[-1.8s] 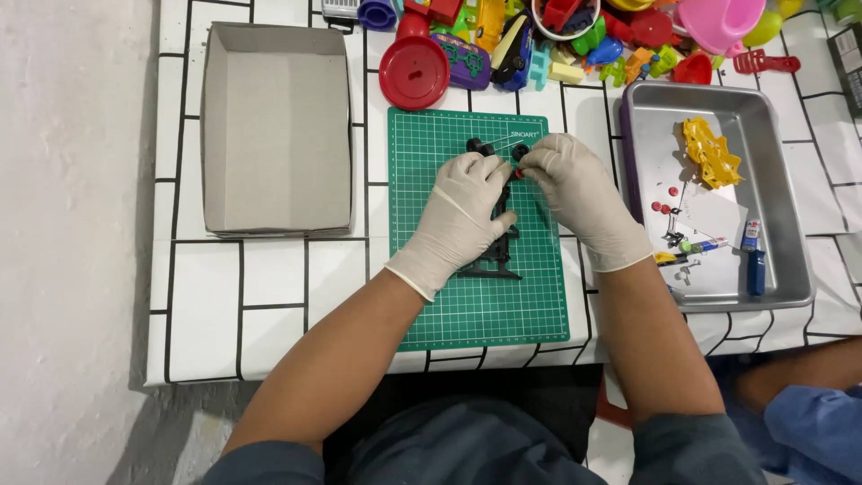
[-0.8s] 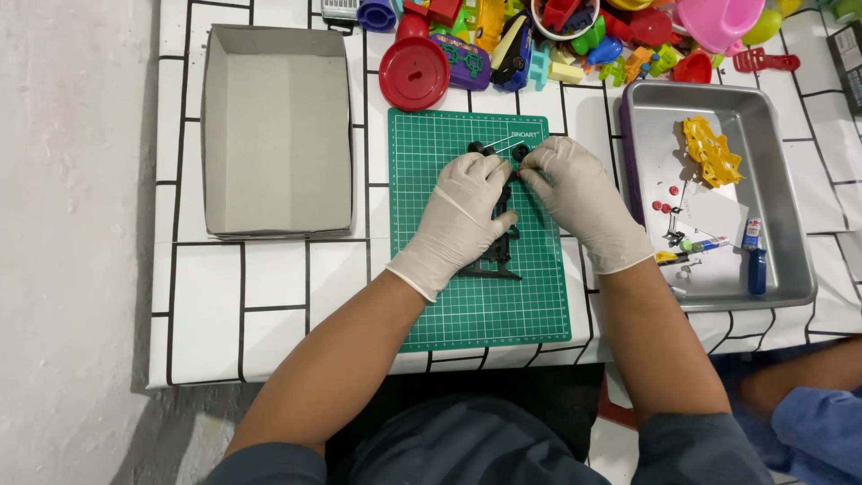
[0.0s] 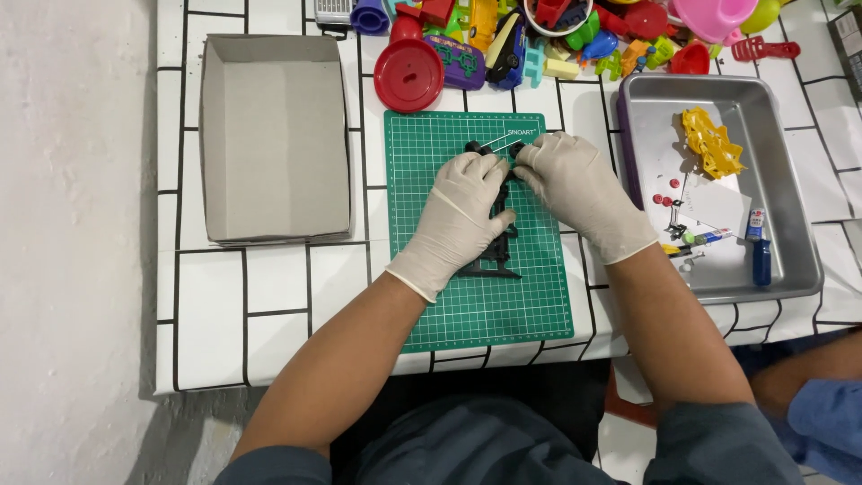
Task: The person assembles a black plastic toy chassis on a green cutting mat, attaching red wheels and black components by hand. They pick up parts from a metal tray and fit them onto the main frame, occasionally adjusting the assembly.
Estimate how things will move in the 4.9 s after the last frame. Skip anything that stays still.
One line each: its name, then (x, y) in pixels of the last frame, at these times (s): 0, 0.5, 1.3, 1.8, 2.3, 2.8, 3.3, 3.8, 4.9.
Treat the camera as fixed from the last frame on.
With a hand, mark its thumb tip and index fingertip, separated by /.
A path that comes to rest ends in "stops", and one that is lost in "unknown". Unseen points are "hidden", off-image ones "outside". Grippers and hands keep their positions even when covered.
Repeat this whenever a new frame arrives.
small red roller wheel: (657, 198) (657, 198) (657, 198) (657, 198) (657, 198) (661, 198) (541, 160) (470, 166) hidden
left hand: (514, 215)/(507, 167) (515, 216)/(507, 170) (513, 217)/(506, 170) (513, 215)/(507, 166) (520, 210)/(515, 168) (467, 148)/(468, 138) (478, 153)/(472, 152) (458, 152)/(456, 155) (460, 152)/(454, 160)
right hand: (520, 169)/(524, 165) (516, 164)/(526, 163) (524, 169)/(520, 165) (517, 170)/(525, 170) (685, 182)/(666, 186) (668, 201)/(665, 205) (539, 169)/(541, 145) (472, 172)/(463, 154) (468, 172)/(463, 158)

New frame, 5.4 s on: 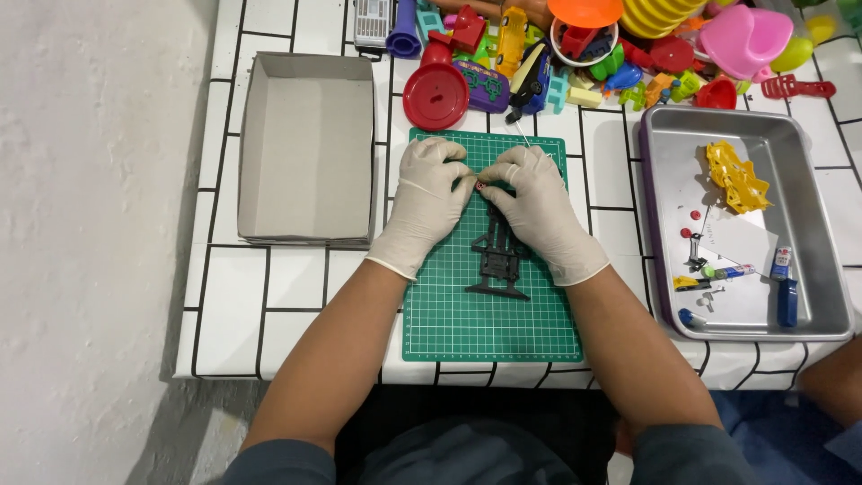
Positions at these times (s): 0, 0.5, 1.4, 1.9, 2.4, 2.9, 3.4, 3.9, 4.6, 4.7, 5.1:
tiny metal screw: hidden hidden hidden hidden hidden hidden hidden (733, 236) (519, 177) stops
left hand: (477, 174)/(472, 178) (481, 184)/(472, 183) (493, 219)/(475, 180) (494, 220)/(477, 177) (500, 199)/(485, 173) (492, 186)/(479, 164) (491, 185)/(479, 163) (490, 186)/(478, 165) (526, 199)/(518, 177) (519, 188)/(510, 173) (517, 178)/(512, 175)
right hand: (482, 192)/(484, 180) (487, 192)/(489, 181) (493, 197)/(498, 187) (517, 202)/(523, 195) (754, 250)/(744, 240) (743, 261)/(726, 257) (730, 260)/(718, 255) (736, 242)/(733, 235) (521, 171)/(522, 168) (516, 170)/(518, 168) (515, 172)/(515, 173)

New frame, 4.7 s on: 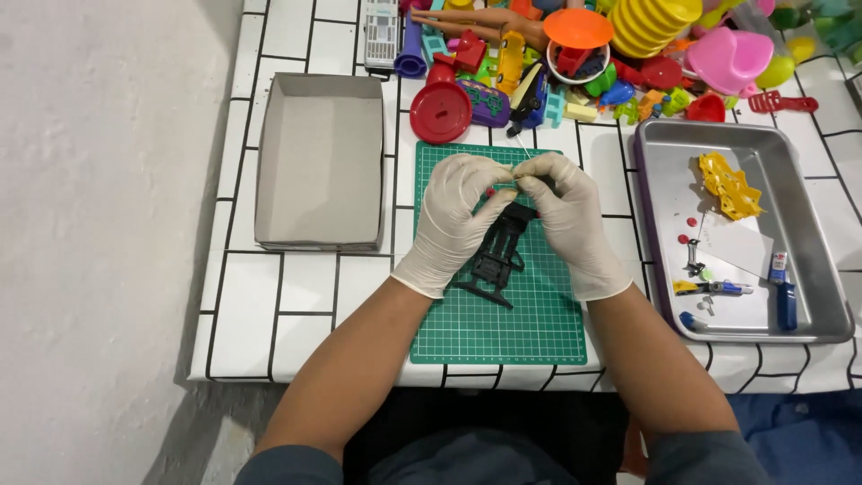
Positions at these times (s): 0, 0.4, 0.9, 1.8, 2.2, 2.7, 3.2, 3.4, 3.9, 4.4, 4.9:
black plastic toy chassis: (498, 252) (498, 252) (498, 252) (498, 252) (500, 252) (492, 247) (499, 243) (499, 242) (514, 237) (525, 236) (526, 235)
small red roller wheel: (490, 191) (490, 191) hidden hidden (490, 193) (483, 189) (494, 182) (495, 180) (501, 176) (510, 181) (516, 184)
left hand: (520, 190)/(511, 176) (518, 181)/(513, 179) (521, 183)/(518, 182) (512, 180)/(512, 174) (507, 225)/(477, 214) (497, 220)/(479, 212) (508, 214)/(489, 193) (511, 212)/(498, 191) (522, 209)/(504, 172) (528, 214)/(512, 172) (533, 211)/(518, 169)

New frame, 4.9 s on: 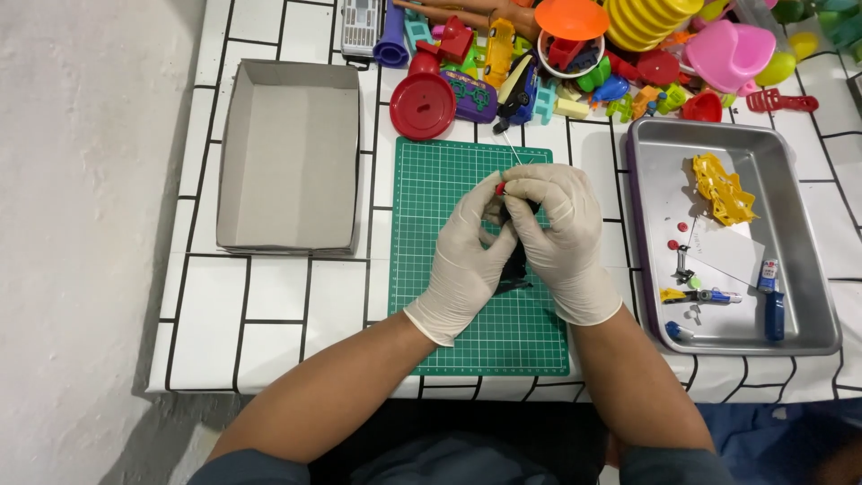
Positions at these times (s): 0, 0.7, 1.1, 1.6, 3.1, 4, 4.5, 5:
black plastic toy chassis: (509, 244) (513, 242) (514, 242) (515, 244) (516, 244) (515, 246) (513, 242) (496, 221)
small red roller wheel: (500, 189) (504, 193) (506, 195) hidden (504, 194) (505, 194) (503, 190) (466, 167)
left hand: (517, 219)/(502, 173) (520, 221)/(505, 177) (521, 221)/(507, 181) (520, 225)/(509, 183) (523, 219)/(510, 184) (524, 220)/(510, 184) (520, 218)/(505, 182) (493, 197)/(470, 170)
right hand: (503, 188)/(507, 188) (508, 189)/(510, 192) (509, 192)/(513, 194) (511, 191)/(514, 194) (509, 190)/(510, 188) (507, 191)/(512, 192) (505, 193)/(514, 184) (540, 170)/(551, 155)

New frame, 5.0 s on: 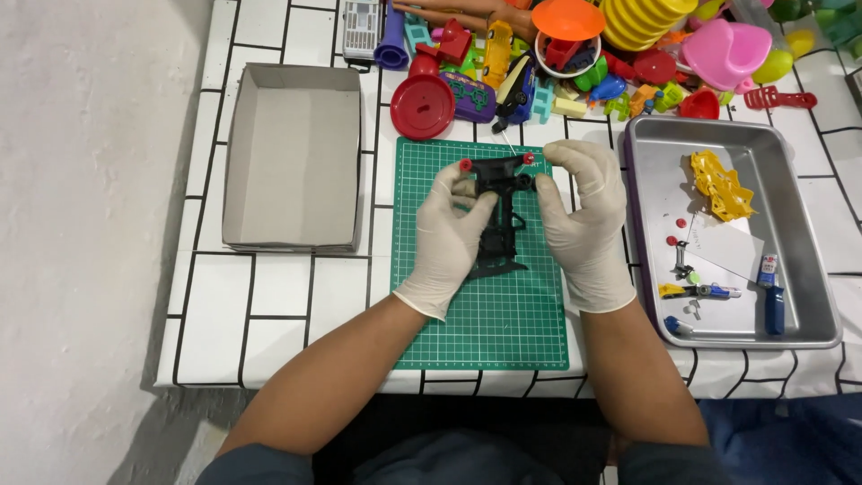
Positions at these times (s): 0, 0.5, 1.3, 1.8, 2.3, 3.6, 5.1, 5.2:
black plastic toy chassis: (496, 218) (476, 204) (475, 204) (498, 231) (536, 428) (539, 456) (533, 440) (533, 441)
small red roller wheel: (528, 158) (503, 145) (506, 146) (538, 178) (600, 388) (610, 427) hidden hidden
small red roller wheel: (466, 166) (444, 148) (445, 146) (478, 162) (542, 335) (555, 366) hidden hidden
left hand: (493, 195)/(470, 168) (469, 178)/(452, 159) (469, 178)/(451, 157) (500, 202)/(479, 165) (561, 401)/(557, 339) (574, 438)/(570, 377) (565, 424)/(554, 362) (564, 421)/(552, 358)
right hand: (538, 167)/(548, 152) (522, 345)/(515, 335) (503, 346)/(508, 342) (513, 330)/(515, 328) (579, 344)/(584, 341) (558, 364)/(560, 364) (548, 353)/(557, 350) (547, 353)/(560, 350)

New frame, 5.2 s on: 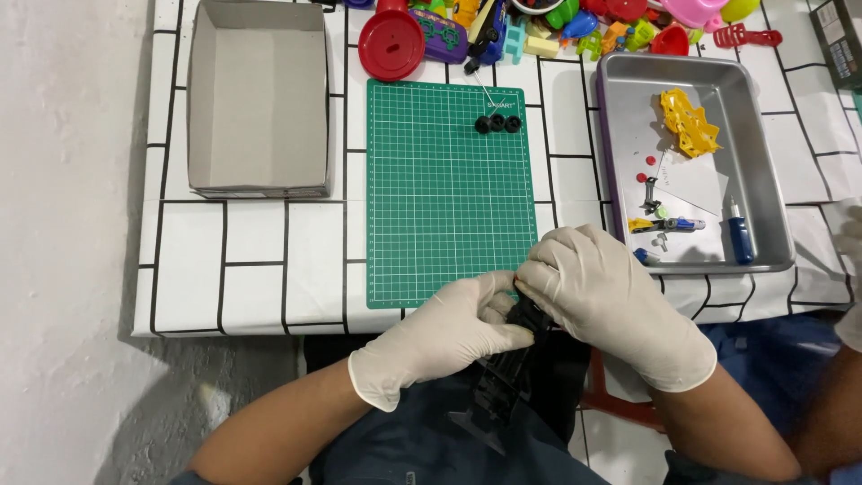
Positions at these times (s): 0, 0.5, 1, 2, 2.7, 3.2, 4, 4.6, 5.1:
black plastic toy chassis: (508, 364) (505, 356) (506, 358) (502, 357) (498, 326) (452, 175) (448, 173) (455, 167) (456, 172)
small red roller wheel: hidden hidden (564, 318) hidden hidden (487, 122) (470, 118) (477, 113) (480, 118)
small red roller wheel: hidden (516, 271) (514, 274) (509, 272) (497, 244) (429, 111) (414, 120) hidden hidden
left hand: (536, 341)/(526, 290) (534, 328)/(524, 277) (535, 331)/(528, 287) (525, 332)/(522, 288) (523, 303)/(519, 252) (456, 154)/(431, 114) (435, 149)/(379, 91) (453, 129)/(442, 112) (452, 134)/(448, 106)
right hand: (521, 283)/(533, 280) (522, 276)/(527, 268) (520, 270)/(525, 271) (516, 273)/(524, 274) (541, 251)/(534, 233) (505, 148)/(509, 108) (517, 150)/(521, 106) (516, 144)/(527, 105) (502, 151)/(510, 134)

